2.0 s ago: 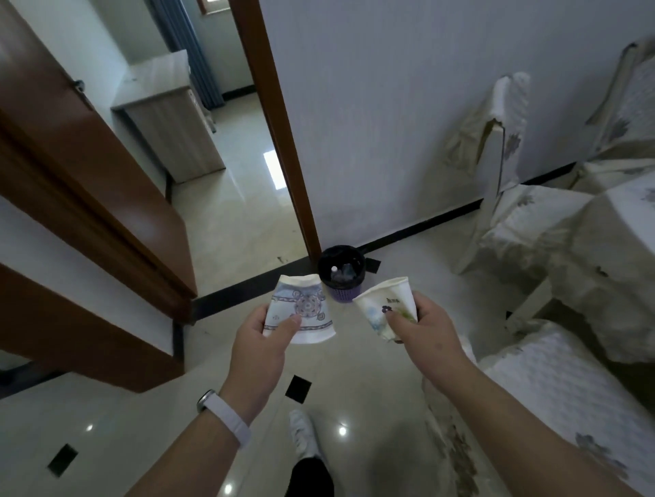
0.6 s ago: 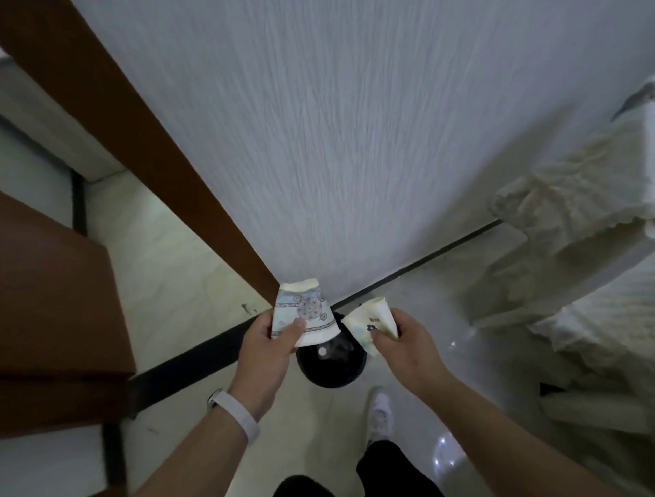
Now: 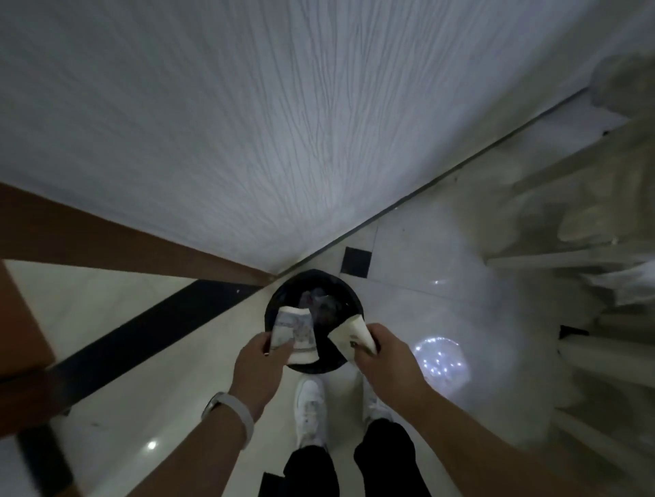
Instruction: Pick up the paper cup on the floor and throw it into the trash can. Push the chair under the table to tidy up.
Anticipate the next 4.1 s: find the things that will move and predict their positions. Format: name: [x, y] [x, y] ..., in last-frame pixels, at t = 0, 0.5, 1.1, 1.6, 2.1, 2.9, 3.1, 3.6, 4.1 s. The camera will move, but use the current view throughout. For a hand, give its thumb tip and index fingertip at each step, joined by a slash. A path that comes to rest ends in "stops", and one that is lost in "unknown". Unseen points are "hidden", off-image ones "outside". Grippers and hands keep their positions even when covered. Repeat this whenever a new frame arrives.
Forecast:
white and green paper cup: [351, 336] [331, 330] hidden hidden hidden hidden hidden hidden hidden
dining chair with quilted cream cover: [609, 200] [609, 200] [609, 200] [609, 200] [609, 200] [609, 200] outside outside outside
left hand: [290, 338]/[289, 341] [296, 341]/[290, 324] [314, 316]/[312, 277] unknown
right hand: [360, 352]/[355, 342] [341, 352]/[349, 333] [398, 329]/[413, 286] unknown

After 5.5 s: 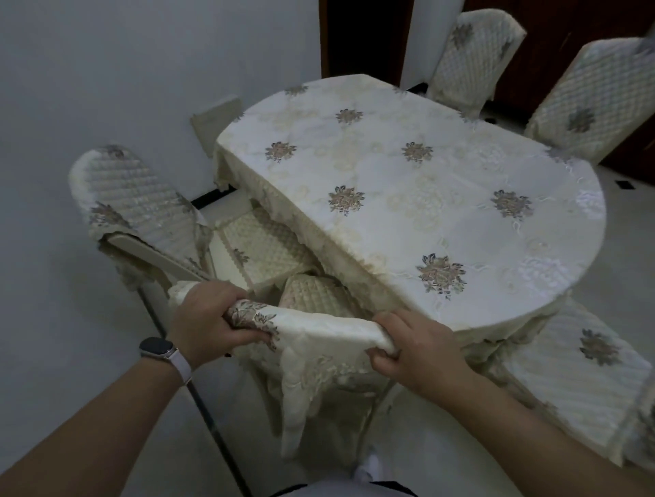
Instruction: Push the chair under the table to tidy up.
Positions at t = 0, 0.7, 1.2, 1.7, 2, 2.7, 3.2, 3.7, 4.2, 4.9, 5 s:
dining chair with quilted cream cover: [312, 343] [312, 327] [324, 333] [331, 317] [326, 302] [316, 273] [303, 263] [302, 258] [303, 261] [319, 261] [318, 261]
left hand: [270, 329]/[246, 299] [272, 292]/[250, 271] [281, 289]/[262, 268] [291, 262]/[283, 238] [291, 241]/[290, 217] [281, 210]/[287, 190] [266, 199]/[277, 183] [263, 197]/[274, 182] [266, 211]/[271, 198] [286, 218]/[291, 205] [285, 220]/[292, 205]
right hand: [372, 348]/[375, 325] [339, 310]/[358, 288] [347, 319]/[370, 302] [343, 304]/[369, 298] [334, 289]/[361, 285] [316, 252]/[339, 253] [294, 240]/[318, 243] [294, 237]/[319, 241] [301, 248]/[324, 245] [329, 259]/[350, 252] [326, 259]/[347, 252]

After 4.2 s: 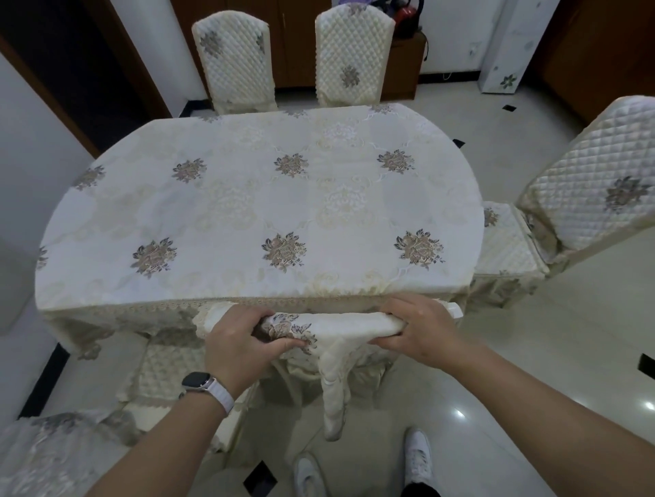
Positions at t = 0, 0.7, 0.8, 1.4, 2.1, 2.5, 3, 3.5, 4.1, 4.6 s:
dining chair with quilted cream cover: [336, 343] [350, 331] [349, 332] [347, 333] [352, 335] [357, 338] [358, 346] [356, 335] [355, 335] [300, 314]
left hand: [302, 339]/[273, 319] [332, 325]/[301, 306] [329, 328]/[300, 306] [326, 331]/[301, 307] [332, 333]/[308, 309] [340, 336]/[317, 315] [342, 344]/[319, 326] [339, 332]/[318, 311] [340, 326]/[321, 307] [289, 344]/[291, 320]
right hand: [369, 338]/[379, 313] [396, 321]/[402, 298] [394, 324]/[399, 300] [389, 326]/[394, 302] [391, 328]/[395, 302] [399, 329]/[399, 305] [404, 344]/[407, 322] [396, 330]/[400, 308] [398, 326]/[401, 305] [357, 332]/[354, 310]

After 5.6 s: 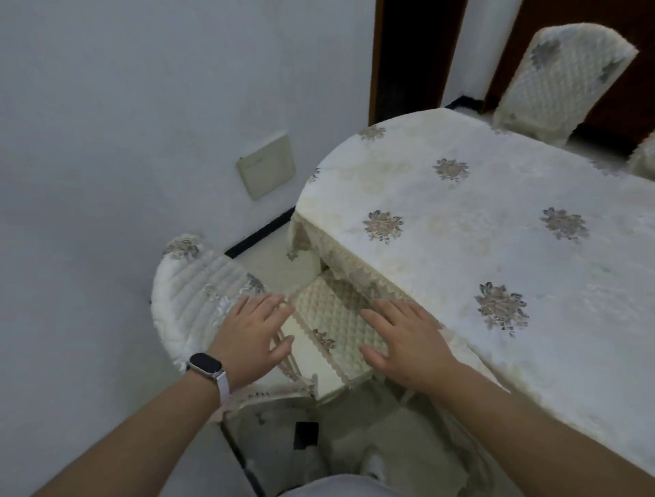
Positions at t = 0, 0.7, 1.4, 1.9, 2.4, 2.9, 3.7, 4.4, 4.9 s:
dining chair with quilted cream cover: [261, 323] [261, 323] [242, 333] [244, 324] [265, 320] [290, 302] [322, 276] [331, 293] [335, 294]
left hand: [288, 336]/[288, 312] [180, 327]/[177, 308] [157, 331]/[168, 290] [161, 324]/[174, 283] [194, 298]/[204, 260] [246, 260]/[247, 228] [293, 212]/[294, 197] [264, 207]/[279, 200] [264, 205]/[277, 198]
right hand: [363, 345]/[366, 315] [233, 340]/[239, 312] [148, 372]/[168, 333] [163, 355]/[180, 320] [201, 327]/[217, 300] [256, 286]/[264, 264] [303, 232]/[321, 222] [276, 230]/[305, 235] [297, 251]/[320, 244]

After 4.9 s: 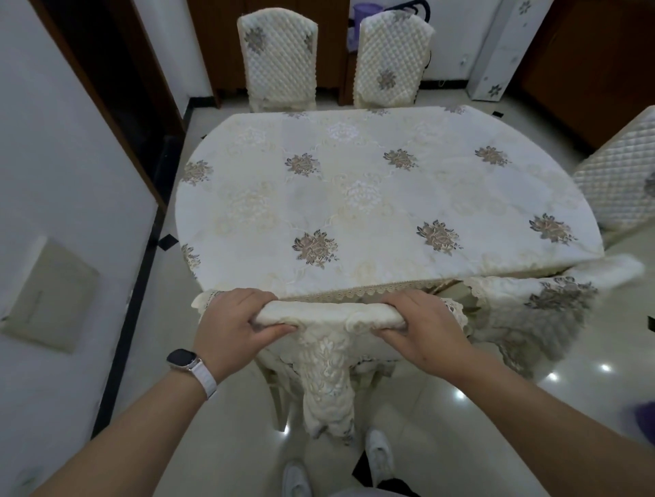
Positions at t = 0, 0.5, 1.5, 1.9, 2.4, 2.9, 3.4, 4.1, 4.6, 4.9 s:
dining chair with quilted cream cover: [327, 338] [350, 334] [349, 318] [348, 311] [354, 315] [351, 326] [352, 325] [358, 319] [371, 323] [368, 322]
left hand: [293, 323]/[274, 304] [317, 322]/[294, 306] [318, 307]/[299, 295] [316, 305]/[297, 291] [323, 313]/[304, 299] [322, 329]/[304, 312] [325, 327]/[307, 313] [335, 319]/[314, 308] [378, 330]/[367, 309] [423, 315]/[414, 300]
right hand: [373, 331]/[376, 304] [398, 321]/[398, 297] [388, 311]/[393, 292] [387, 306]/[391, 288] [393, 309]/[393, 291] [393, 324]/[391, 305] [393, 322]/[389, 302] [399, 319]/[394, 298] [415, 315]/[408, 296] [482, 304]/[480, 281]

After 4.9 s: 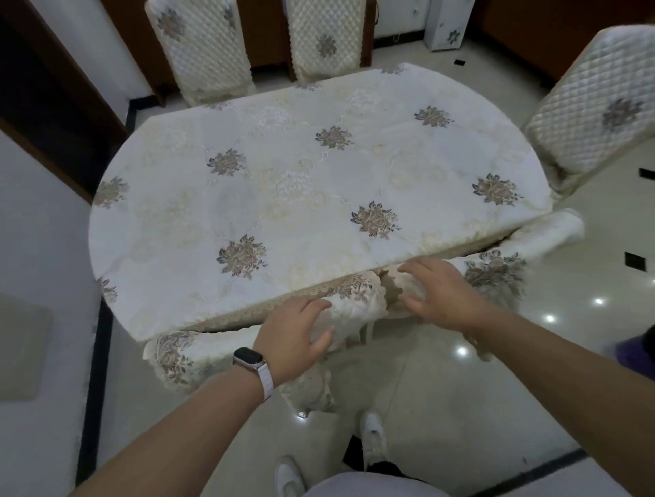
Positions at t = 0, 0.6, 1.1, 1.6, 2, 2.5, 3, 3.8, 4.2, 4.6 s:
dining chair with quilted cream cover: [491, 279] [498, 271] [492, 272] [497, 267] [497, 267] [494, 270] [491, 273] [483, 273] stops
dining chair with quilted cream cover: [271, 343] [285, 333] [283, 332] [278, 337] [275, 339] [273, 339] [270, 342] [285, 345] stops
left hand: [331, 325]/[326, 306] [375, 297]/[376, 284] [363, 293]/[359, 280] [364, 290]/[358, 278] [363, 291]/[357, 281] [364, 295]/[359, 285] [363, 297]/[359, 284] [359, 307]/[355, 291] [287, 325]/[273, 307] [130, 382]/[123, 357]
right hand: [402, 298]/[400, 271] [426, 287]/[422, 264] [432, 280]/[427, 267] [435, 274]/[428, 262] [439, 276]/[434, 262] [440, 276]/[439, 267] [442, 277]/[440, 270] [424, 278]/[420, 263] [360, 287]/[355, 271] [206, 334]/[204, 307]

